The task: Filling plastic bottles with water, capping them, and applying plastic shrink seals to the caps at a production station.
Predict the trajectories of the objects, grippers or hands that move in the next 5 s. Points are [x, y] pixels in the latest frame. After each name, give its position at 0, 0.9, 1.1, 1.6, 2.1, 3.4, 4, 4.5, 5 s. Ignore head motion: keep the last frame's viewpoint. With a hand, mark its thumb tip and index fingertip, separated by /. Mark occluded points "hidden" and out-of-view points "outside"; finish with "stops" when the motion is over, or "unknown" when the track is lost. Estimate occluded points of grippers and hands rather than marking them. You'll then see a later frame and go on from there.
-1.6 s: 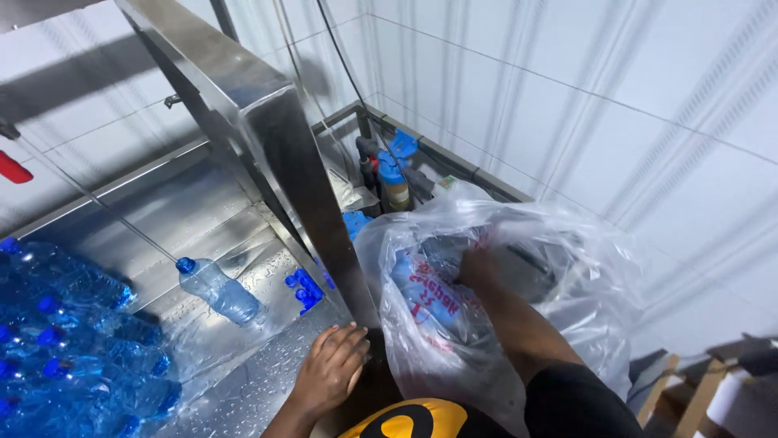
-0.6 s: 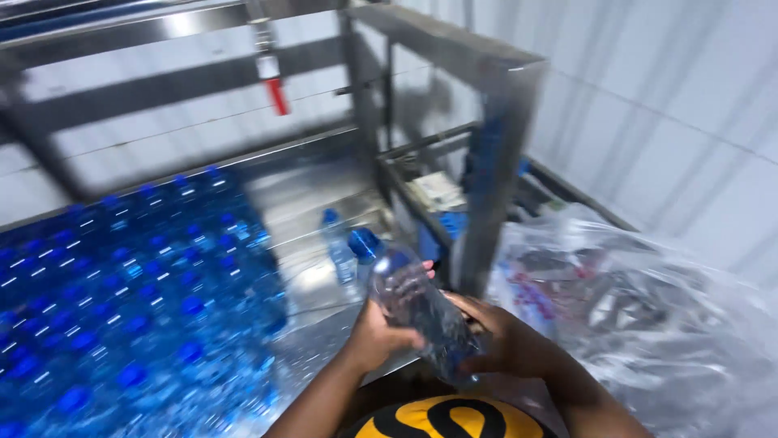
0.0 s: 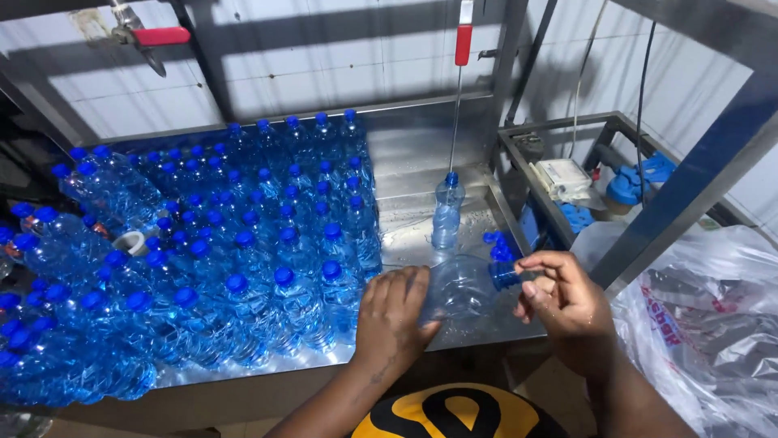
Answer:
clear blue plastic bottle: [462, 290] [456, 293] [460, 283] [486, 284] [447, 276] [478, 191] stops
left hand: [438, 310]/[426, 270] [465, 298]/[484, 270] [466, 298]/[483, 258] [479, 311]/[467, 262] [454, 287]/[426, 243] [450, 215]/[419, 197] [459, 209]/[435, 191] stops
right hand: [525, 291]/[523, 264] [565, 291]/[515, 271] [568, 304]/[526, 264] [584, 302]/[567, 277] [444, 302]/[441, 254] [455, 198]/[491, 190] [454, 207]/[481, 196] stops

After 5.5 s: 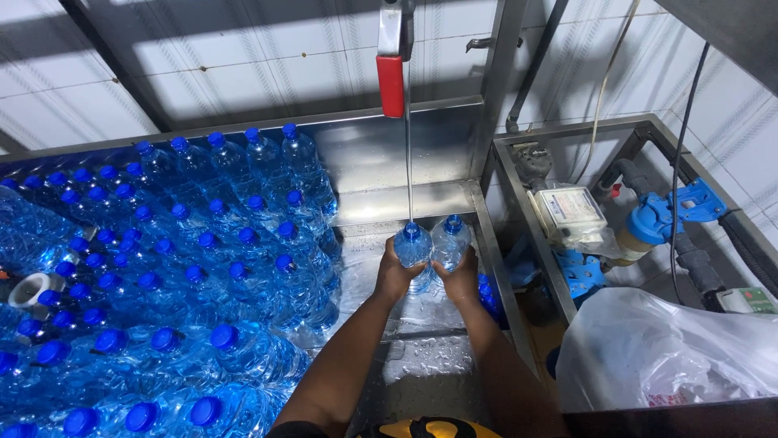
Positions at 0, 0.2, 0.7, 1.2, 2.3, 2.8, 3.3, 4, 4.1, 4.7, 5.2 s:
clear blue plastic bottle: [413, 252] [413, 253] [413, 252] [412, 253] [385, 282] [362, 342] [365, 361] [343, 404] [340, 410] outside outside
clear blue plastic bottle: [450, 246] [449, 247] [449, 245] [448, 244] [422, 255] [398, 270] stops
blue bottle cap: hidden hidden hidden hidden hidden hidden [430, 288] [356, 342] [361, 344] [402, 362] [456, 384]
left hand: [427, 266]/[403, 237] [427, 266]/[403, 237] [426, 266]/[402, 237] [426, 266]/[401, 237] [405, 289]/[375, 262] [382, 357]/[348, 317] [389, 378]/[364, 331] [374, 435]/[336, 349] outside/[328, 357] outside/[144, 379] outside/[143, 401]
right hand: [430, 259]/[463, 245] [429, 260]/[463, 246] [428, 259]/[462, 244] [430, 260]/[463, 244] [407, 275]/[429, 255] [464, 283]/[464, 270] [415, 291]/[418, 297] [345, 352]/[357, 327] [348, 358]/[361, 332] [508, 410]/[472, 375] [449, 400]/[427, 368]

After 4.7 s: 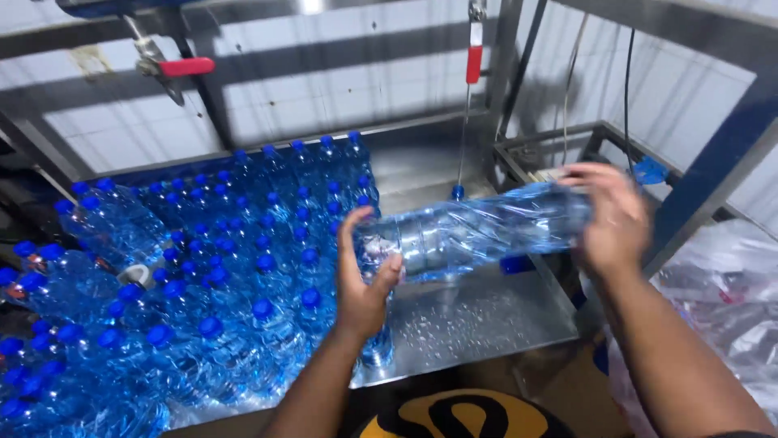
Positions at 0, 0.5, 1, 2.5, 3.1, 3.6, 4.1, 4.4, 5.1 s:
clear blue plastic bottle: [474, 234] [429, 259] [427, 242] hidden hidden hidden [394, 279] stops
blue bottle cap: [485, 241] [535, 224] [523, 212] hidden hidden hidden [388, 244] stops
stack of clear shrink seals: hidden hidden hidden hidden hidden hidden [401, 334] [399, 298] [369, 296]
left hand: [399, 258]/[368, 213] [346, 268]/[335, 261] [371, 270]/[337, 230] outside unknown
right hand: [578, 180]/[553, 182] [536, 219]/[515, 217] [518, 205]/[511, 199] unknown

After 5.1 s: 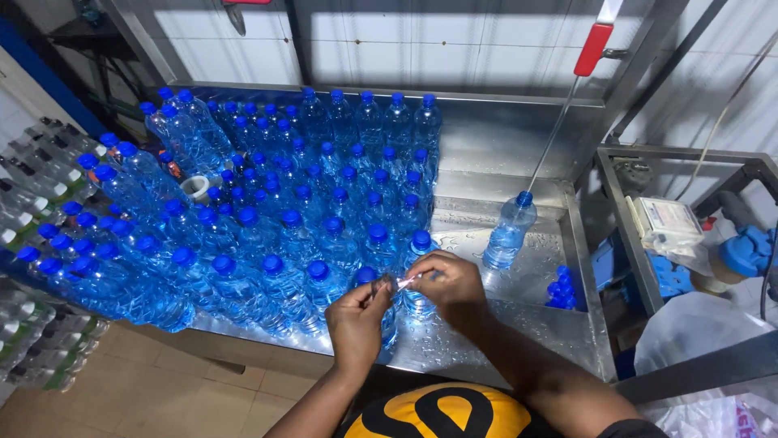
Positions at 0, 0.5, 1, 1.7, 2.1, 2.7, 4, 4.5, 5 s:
stack of clear shrink seals: [381, 288] [338, 266] [305, 263] [340, 277] [344, 278] [328, 280] [340, 283] [323, 281] [333, 281]
clear shrink seal: [406, 282] [387, 229] hidden hidden hidden hidden hidden hidden hidden
clear shrink seal: hidden hidden hidden hidden hidden hidden [374, 280] [424, 232] hidden
left hand: [388, 287]/[397, 293] [345, 267]/[344, 255] [319, 262]/[316, 260] [355, 278]/[351, 273] [358, 281]/[358, 277] [325, 272]/[335, 267] [358, 285]/[358, 278] [342, 280]/[343, 274] [352, 280]/[349, 281]
right hand: [405, 284]/[406, 281] [390, 230]/[386, 226] [392, 246]/[355, 224] [355, 275]/[354, 271] [367, 284]/[362, 281] [361, 265]/[360, 260] [397, 277]/[381, 268] [421, 230]/[420, 226] [446, 228]/[446, 201]

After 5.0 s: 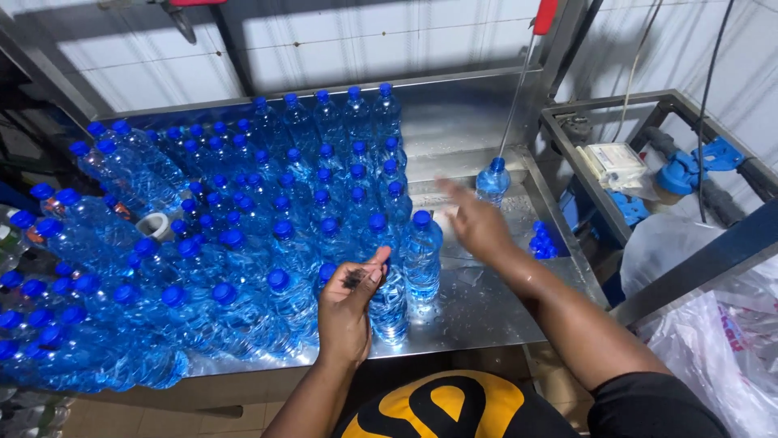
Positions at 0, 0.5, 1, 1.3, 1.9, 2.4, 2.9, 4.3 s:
clear blue plastic bottle: [491, 187] [491, 187] [491, 187] [491, 187] [491, 187] [491, 187] [490, 201] [573, 208]
red tap lever: [545, 16] [551, 9] [568, 6] [568, 6] outside outside hidden outside
blue bottle cap: hidden hidden hidden hidden hidden [489, 158] [483, 179] [724, 169]
stack of clear shrink seals: [355, 279] [446, 248] [480, 208] [489, 191] outside hidden hidden [445, 257]
left hand: [377, 271]/[373, 273] [460, 242]/[469, 234] [494, 196]/[499, 179] [491, 177]/[509, 182] outside outside [492, 228]/[499, 248] [440, 223]/[443, 231]
right hand: [447, 203]/[440, 177] [541, 17]/[547, 30] [486, 210]/[478, 200] [502, 193]/[494, 184] [519, 234]/[523, 232] [488, 154]/[485, 155] [481, 173]/[488, 167] [721, 159]/[690, 130]

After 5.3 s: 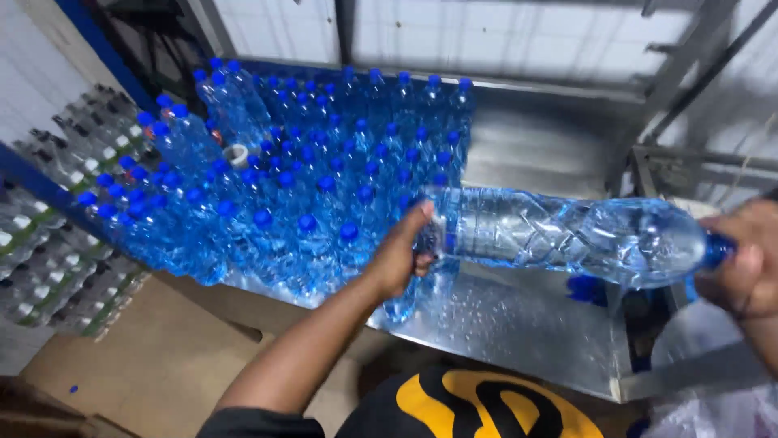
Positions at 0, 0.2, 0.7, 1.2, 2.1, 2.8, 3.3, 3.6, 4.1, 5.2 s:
clear blue plastic bottle: [571, 237] [542, 264] [527, 256] [516, 331] [438, 304] stops
blue bottle cap: [720, 249] [642, 259] [649, 253] [572, 258] [448, 268] [448, 268] [448, 268] [448, 268] [448, 268] hidden
stack of clear shrink seals: [432, 237] hidden hidden hidden [405, 305] [428, 278] [425, 278] [417, 278] [384, 279] [369, 257]
clear shrink seal: hidden hidden hidden hidden hidden hidden [448, 273] [448, 274] [445, 253] hidden
left hand: [432, 214]/[436, 216] [478, 296]/[452, 218] [425, 254]/[431, 247] [478, 387]/[458, 301] [402, 292]/[417, 259] [438, 280]/[440, 276] [438, 283]/[441, 284] [430, 278]/[429, 275] [383, 274]/[390, 269] [383, 262]/[383, 257]
right hand: [698, 267]/[691, 237] [643, 216]/[642, 248] [676, 237]/[636, 236] [595, 274]/[598, 317] [429, 282]/[434, 256] [447, 276]/[445, 265] [450, 275]/[446, 271] [468, 276]/[447, 262] [442, 254]/[440, 246] [392, 259]/[389, 259]

